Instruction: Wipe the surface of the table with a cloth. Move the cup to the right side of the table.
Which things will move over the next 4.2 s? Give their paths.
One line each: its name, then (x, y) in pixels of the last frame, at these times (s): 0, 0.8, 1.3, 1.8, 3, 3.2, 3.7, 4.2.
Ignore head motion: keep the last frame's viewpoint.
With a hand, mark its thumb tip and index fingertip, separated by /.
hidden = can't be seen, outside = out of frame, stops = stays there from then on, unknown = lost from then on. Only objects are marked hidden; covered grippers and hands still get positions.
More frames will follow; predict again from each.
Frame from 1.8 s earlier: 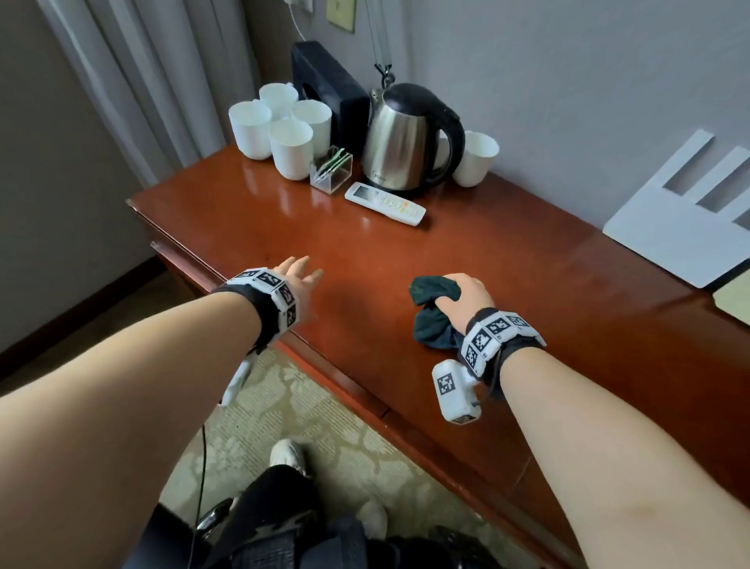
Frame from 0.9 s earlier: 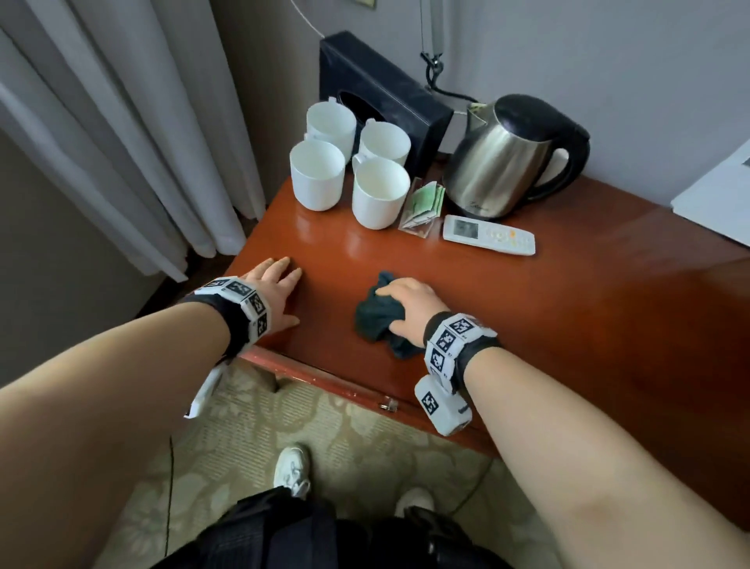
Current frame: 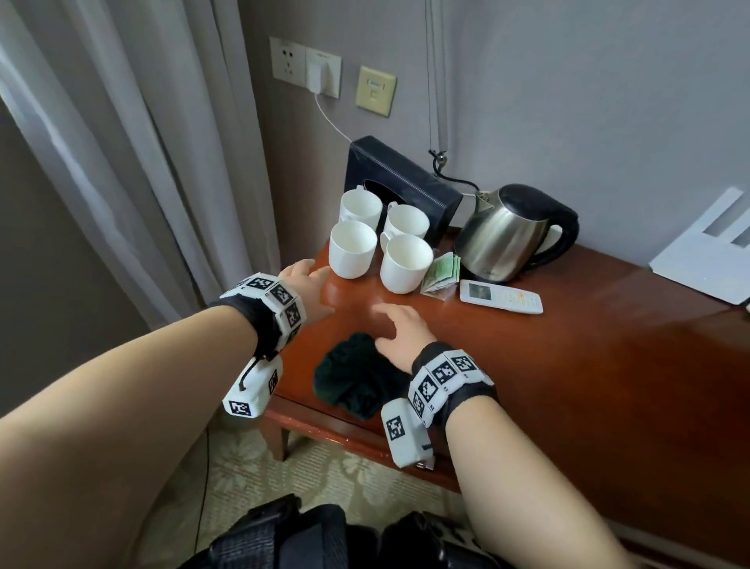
white cup: (352, 249) (365, 246) (364, 266) (429, 300) outside outside outside outside
white cup: (405, 263) (401, 259) (414, 265) (512, 303) outside outside outside outside
left hand: (332, 305)/(325, 260) (368, 252)/(366, 225) (359, 275)/(368, 237) (421, 306)/(438, 257) outside outside outside outside
right hand: (379, 338)/(371, 306) (390, 272)/(412, 224) (400, 271)/(432, 224) (493, 313)/(548, 256) outside outside outside outside

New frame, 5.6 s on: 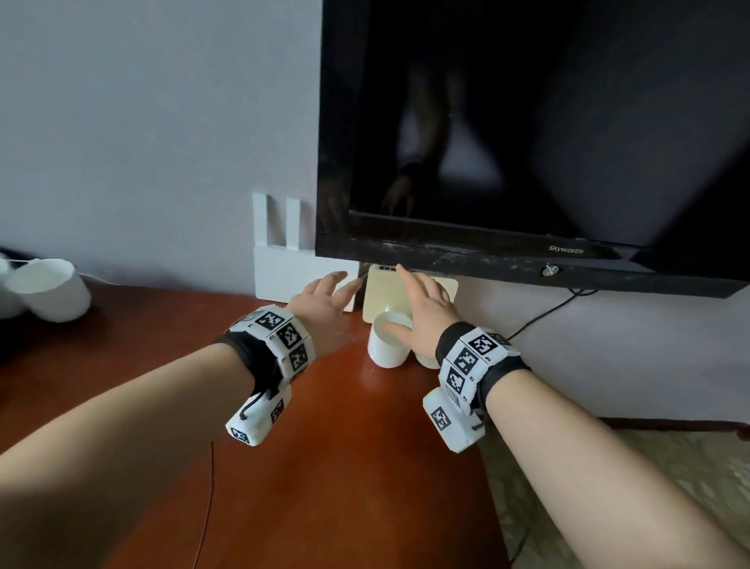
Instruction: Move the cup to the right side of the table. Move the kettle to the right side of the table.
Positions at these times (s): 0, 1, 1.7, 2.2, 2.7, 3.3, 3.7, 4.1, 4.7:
white cup: outside outside outside outside outside outside outside outside (53, 540)
left hand: (357, 328)/(360, 271) outside outside outside outside outside outside outside outside
right hand: (384, 321)/(401, 262) outside outside outside outside outside outside outside outside/(12, 450)

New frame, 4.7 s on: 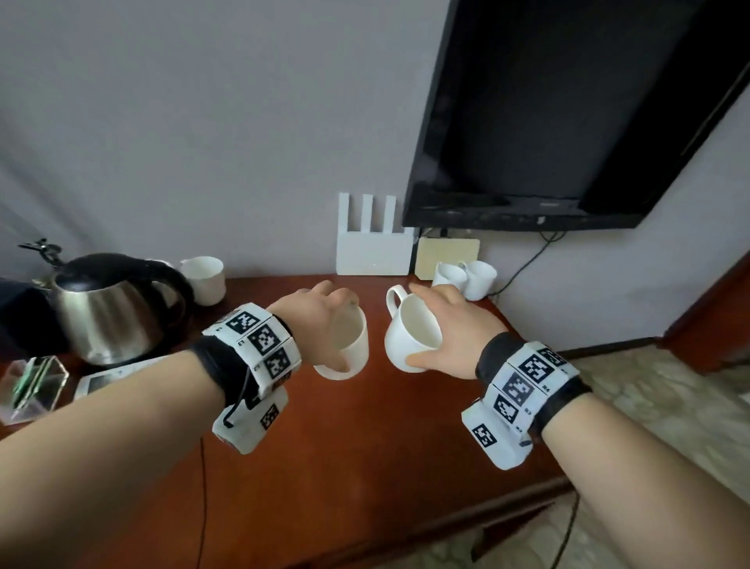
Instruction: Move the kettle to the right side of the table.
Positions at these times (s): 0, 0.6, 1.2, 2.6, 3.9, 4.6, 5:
white cup: (346, 343) (441, 300) (481, 303) (479, 304) hidden hidden hidden
white cup: (412, 333) (490, 309) (504, 303) (486, 307) hidden hidden hidden
left hand: (349, 366)/(358, 301) (447, 310)/(448, 270) (489, 313)/(474, 281) (484, 317)/(472, 284) (101, 352)/(38, 291) (77, 305)/(64, 244) (90, 311)/(93, 244)
right hand: (405, 358)/(407, 282) (495, 319)/(489, 272) (520, 307)/(504, 274) (503, 308)/(493, 276) (226, 306)/(217, 253) (153, 285)/(159, 252) (155, 280)/(155, 262)

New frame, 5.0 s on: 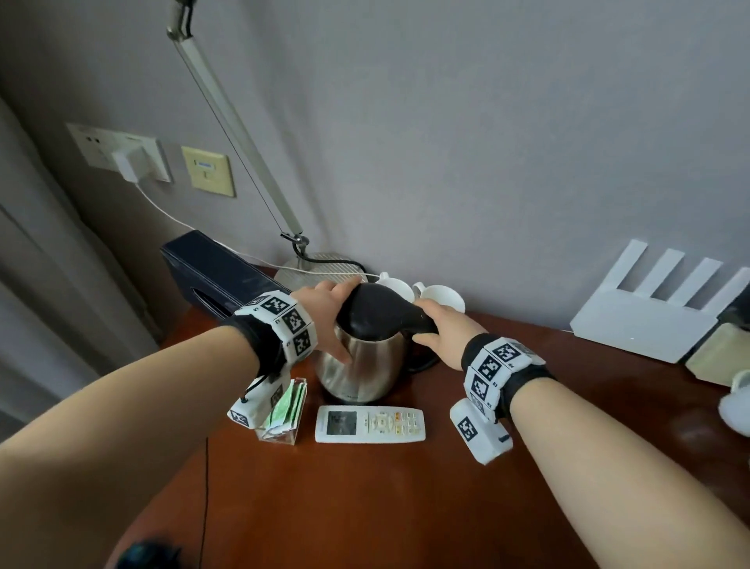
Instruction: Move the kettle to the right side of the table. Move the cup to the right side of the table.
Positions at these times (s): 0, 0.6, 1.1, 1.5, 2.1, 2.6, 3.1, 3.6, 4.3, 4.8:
steel electric kettle: (367, 343) (502, 359) (731, 426) (712, 396) (684, 368) stops
white cup: (395, 287) (395, 287) (395, 287) (395, 287) (395, 287) (395, 287) (395, 287) (402, 299) (426, 325) (552, 379)
white cup: (442, 299) (442, 299) (442, 299) (442, 299) (442, 299) (442, 299) (442, 299) (437, 311) (477, 324) (626, 385)
left hand: (351, 363)/(357, 272) (498, 383)/(498, 270) (747, 450)/(724, 339) (735, 415)/(708, 327) (715, 379)/(686, 307) (695, 380)/(680, 307) (474, 359)/(450, 297) (397, 320)/(402, 275) (422, 343)/(428, 304) (560, 406)/(557, 346)
right hand: (415, 335)/(410, 305) (571, 355)/(561, 319) outside outside outside/(749, 341) outside (582, 370)/(580, 317) (441, 327)/(450, 280) (468, 337)/(494, 284) (619, 400)/(647, 329)

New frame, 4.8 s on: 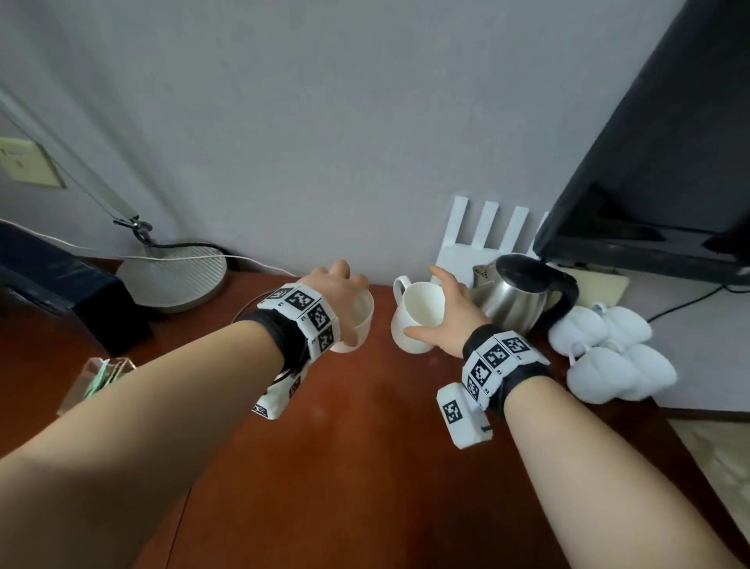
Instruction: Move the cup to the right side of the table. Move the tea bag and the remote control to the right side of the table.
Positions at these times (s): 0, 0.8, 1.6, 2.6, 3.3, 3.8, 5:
white cup: (355, 319) (602, 440) (628, 437) stops
white cup: (418, 316) (672, 443) (669, 432) (680, 431) (690, 432) stops
clear tea bag holder: (98, 382) (98, 382) (98, 382) (98, 382) (98, 382) (122, 385) (321, 373)
white remote control: (221, 391) (221, 391) (221, 391) (221, 391) (221, 391) (196, 395) (394, 364)
left hand: (353, 340)/(361, 290) (638, 467)/(615, 404) (662, 468)/(630, 402) (649, 457)/(614, 389) (385, 397)/(360, 338) (124, 408)/(106, 349) (324, 399)/(326, 331)
right hand: (407, 328)/(433, 264) (693, 468)/(685, 399) (688, 457)/(705, 406) (681, 437)/(709, 389) (441, 386)/(450, 326) (217, 412)/(215, 353) (407, 404)/(414, 368)

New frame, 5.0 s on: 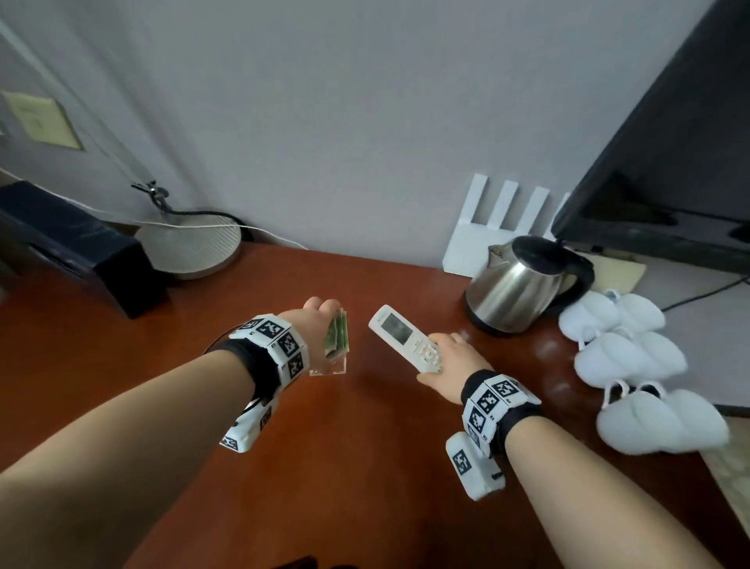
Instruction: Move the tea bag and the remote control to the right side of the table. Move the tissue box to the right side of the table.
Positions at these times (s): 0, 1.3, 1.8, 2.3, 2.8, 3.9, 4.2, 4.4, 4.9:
clear tea bag holder: (333, 343) (538, 374) (537, 368) (528, 364) stops
white remote control: (405, 338) (547, 366) stops
dark tissue box: (80, 246) (80, 246) (80, 246) (80, 246) (80, 246) (131, 272) (231, 292) (290, 300) (375, 295)
left hand: (336, 367)/(340, 302) (528, 403)/(521, 346) (533, 390)/(526, 336) (523, 358)/(515, 305) (294, 312)/(287, 238) (58, 294)/(48, 232) (136, 306)/(139, 248) (219, 310)/(226, 257) (325, 300)/(330, 255)
right hand: (416, 376)/(425, 343) (549, 392)/(568, 374) (561, 377)/(568, 364) (543, 328)/(551, 292) (334, 292)/(354, 241) (172, 297)/(175, 248) (283, 312)/(277, 266) (349, 322)/(340, 278) (427, 311)/(451, 272)

